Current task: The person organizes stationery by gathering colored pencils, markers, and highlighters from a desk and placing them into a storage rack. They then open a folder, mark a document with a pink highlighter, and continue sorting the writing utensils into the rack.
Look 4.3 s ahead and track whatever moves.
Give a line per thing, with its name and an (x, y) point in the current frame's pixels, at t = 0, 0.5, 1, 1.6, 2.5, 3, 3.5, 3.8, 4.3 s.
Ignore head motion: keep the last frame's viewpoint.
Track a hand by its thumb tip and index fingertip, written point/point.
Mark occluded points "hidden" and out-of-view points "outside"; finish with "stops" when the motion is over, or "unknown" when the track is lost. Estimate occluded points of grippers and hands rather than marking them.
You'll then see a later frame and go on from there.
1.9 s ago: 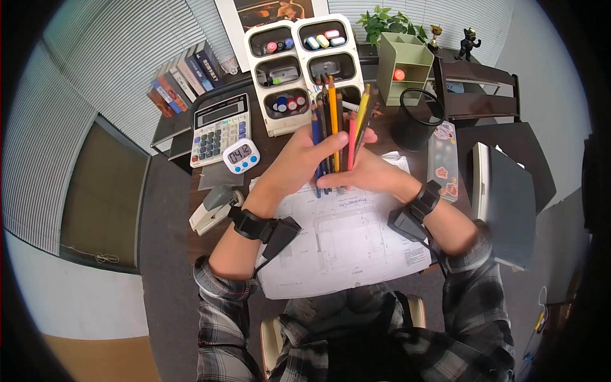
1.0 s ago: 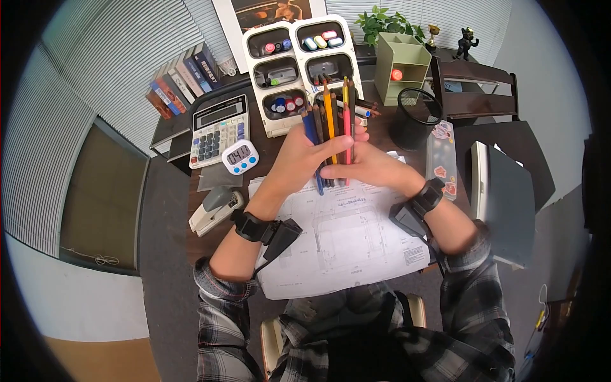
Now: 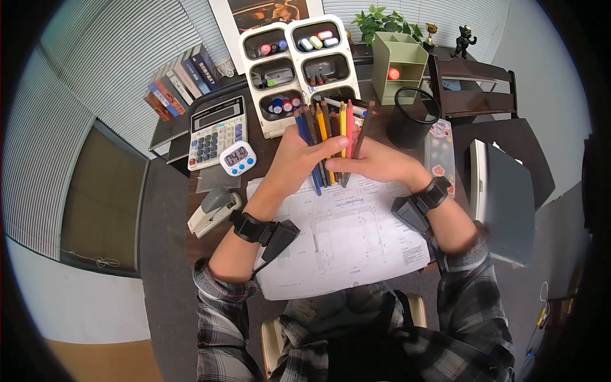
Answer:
bunch of red, yellow and dark pencils: (349, 140) (346, 139) (346, 141) (336, 135) (346, 138) (348, 137) (351, 140) stops
left hand: (345, 137)/(343, 124) (344, 134)/(343, 122) (349, 141)/(351, 123) (338, 130)/(339, 118) (327, 135)/(342, 116) (329, 133)/(340, 117) (335, 138)/(343, 125) (330, 131)/(337, 120) (336, 139)/(344, 124)
right hand: (329, 165)/(326, 161) (330, 168)/(329, 164) (328, 169)/(334, 172) (335, 166)/(357, 171) (332, 168)/(342, 172) (331, 162)/(338, 168) (333, 163)/(337, 167) (332, 161)/(335, 165) (328, 172)/(326, 147)

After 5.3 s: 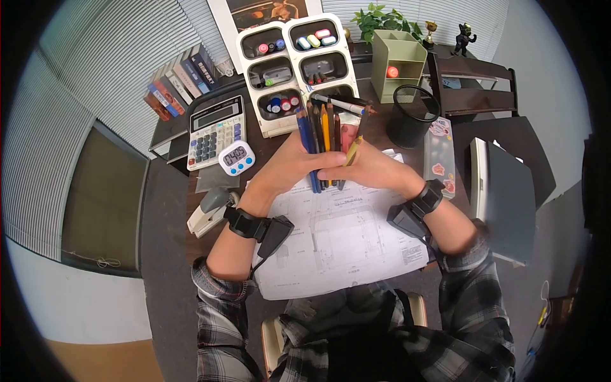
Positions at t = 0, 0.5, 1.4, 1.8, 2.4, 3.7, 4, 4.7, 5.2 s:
bunch of red, yellow and dark pencils: (347, 155) (345, 142) (343, 138) stops
left hand: (345, 159)/(348, 134) (343, 149)/(344, 128) (349, 146)/(344, 131) (345, 142)/(341, 132) (348, 145)/(349, 125) (339, 141)/(345, 125) (337, 143)/(343, 124) (336, 139)/(343, 124) (336, 145)/(342, 123)
right hand: (322, 178)/(315, 145) (322, 171)/(319, 151) (327, 170)/(334, 162) (329, 169)/(335, 156) (328, 170)/(336, 153) (339, 167)/(346, 169) (341, 166)/(348, 169) (336, 167)/(344, 170) (333, 165)/(343, 169)

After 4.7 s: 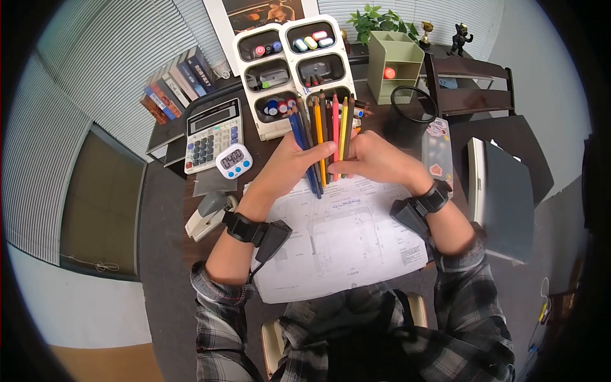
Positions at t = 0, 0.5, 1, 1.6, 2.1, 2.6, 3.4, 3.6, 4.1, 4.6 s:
bunch of pencils with blue ones: (314, 145) (314, 144) (316, 146) (320, 151) (327, 158) (325, 160) (330, 166) (327, 162) stops
bunch of red, yellow and dark pencils: (340, 137) (340, 137) (339, 137) (338, 143) (345, 153) (350, 149) (363, 129) (367, 132) (429, 81) (432, 81)
left hand: (333, 141)/(340, 126) (334, 148)/(339, 125) (340, 148)/(346, 132) (339, 145)/(343, 136) (347, 150)/(353, 149) (345, 147)/(354, 147) (354, 154)/(359, 162) (347, 141)/(362, 144) (339, 137)/(354, 143) (341, 138)/(352, 147)
right hand: (334, 169)/(342, 172) (331, 168)/(341, 172) (328, 168)/(340, 174) (332, 141)/(338, 147) (338, 120)/(343, 137) (345, 113)/(342, 126) (352, 107)/(352, 113) (362, 99)/(357, 109) (444, 41)/(427, 60) (431, 52)/(426, 66)

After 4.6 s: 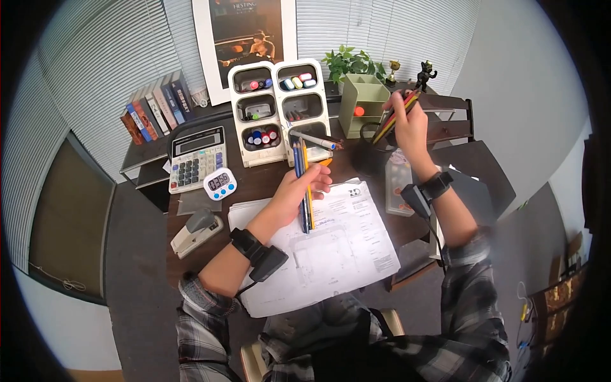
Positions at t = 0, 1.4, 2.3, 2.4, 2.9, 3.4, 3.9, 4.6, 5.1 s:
bunch of pencils with blue ones: (305, 185) (305, 186) (302, 182) (304, 184) (292, 176) (286, 175) (288, 176) (282, 169) (298, 159)
bunch of red, yellow and dark pencils: (395, 117) (369, 127) stops
white marker bunched with brown and orange pencils: (316, 140) (316, 140) (316, 140) (316, 140) (316, 140) (316, 140) (316, 139) (322, 141) (334, 154)
left hand: (319, 165)/(328, 173) (318, 165)/(326, 174) (317, 170)/(317, 182) (322, 172)/(321, 185) (300, 156)/(302, 168) (287, 149)/(290, 166) (291, 149)/(293, 167) (287, 143)/(297, 162) (318, 162)/(304, 145)
right hand: (396, 94)/(391, 105) (360, 119)/(370, 108) (305, 165)/(302, 162) (308, 165)/(305, 163) (315, 161)/(316, 162) (313, 166)/(324, 169) (317, 147)/(333, 137) (328, 143)/(332, 140) (330, 154)/(332, 153)

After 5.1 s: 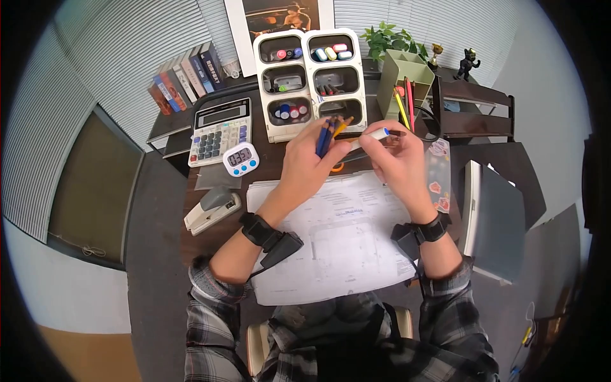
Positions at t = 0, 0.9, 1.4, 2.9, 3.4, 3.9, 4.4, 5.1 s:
bunch of pencils with blue ones: (327, 139) (307, 126) (336, 166) (329, 165) (329, 164) (330, 164) (330, 164) (334, 168)
white marker bunched with brown and orange pencils: (368, 138) (325, 115) (355, 150) (346, 156) (349, 155) (354, 154) (359, 154) (367, 158)
left hand: (350, 145)/(334, 124) (334, 128)/(316, 117) (355, 156)/(356, 158) (349, 151)/(353, 141) (348, 150)/(351, 144) (350, 146)/(358, 141) (347, 144)/(356, 154) (356, 151)/(363, 157)
right hand: (363, 138)/(365, 136) (341, 151)/(338, 139) (352, 136)/(346, 161) (364, 128)/(347, 139) (374, 122)/(361, 134) (362, 129)/(358, 138) (367, 126)/(364, 136) (369, 125)/(367, 136)

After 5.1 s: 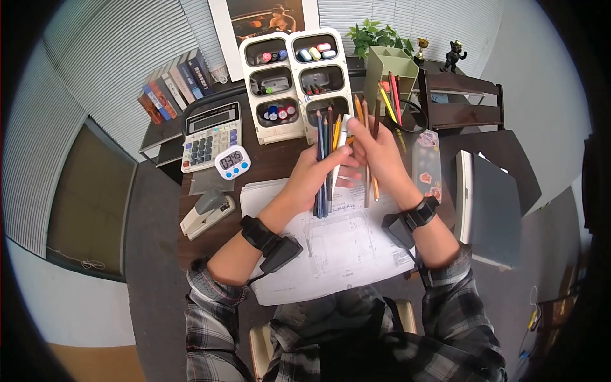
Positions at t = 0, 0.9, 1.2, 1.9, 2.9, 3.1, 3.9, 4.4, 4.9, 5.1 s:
white marker bunched with brown and orange pencils: (355, 153) (364, 158) (366, 156) (374, 150) (365, 155) stops
right hand: (355, 121)/(354, 132) (345, 134)/(347, 141) (353, 126)/(352, 139) (362, 118)/(363, 130) (356, 123)/(352, 126) (350, 127)/(347, 135) (358, 121)/(356, 134) (354, 128)/(352, 134) (354, 126)/(357, 132) (346, 134)/(346, 136)

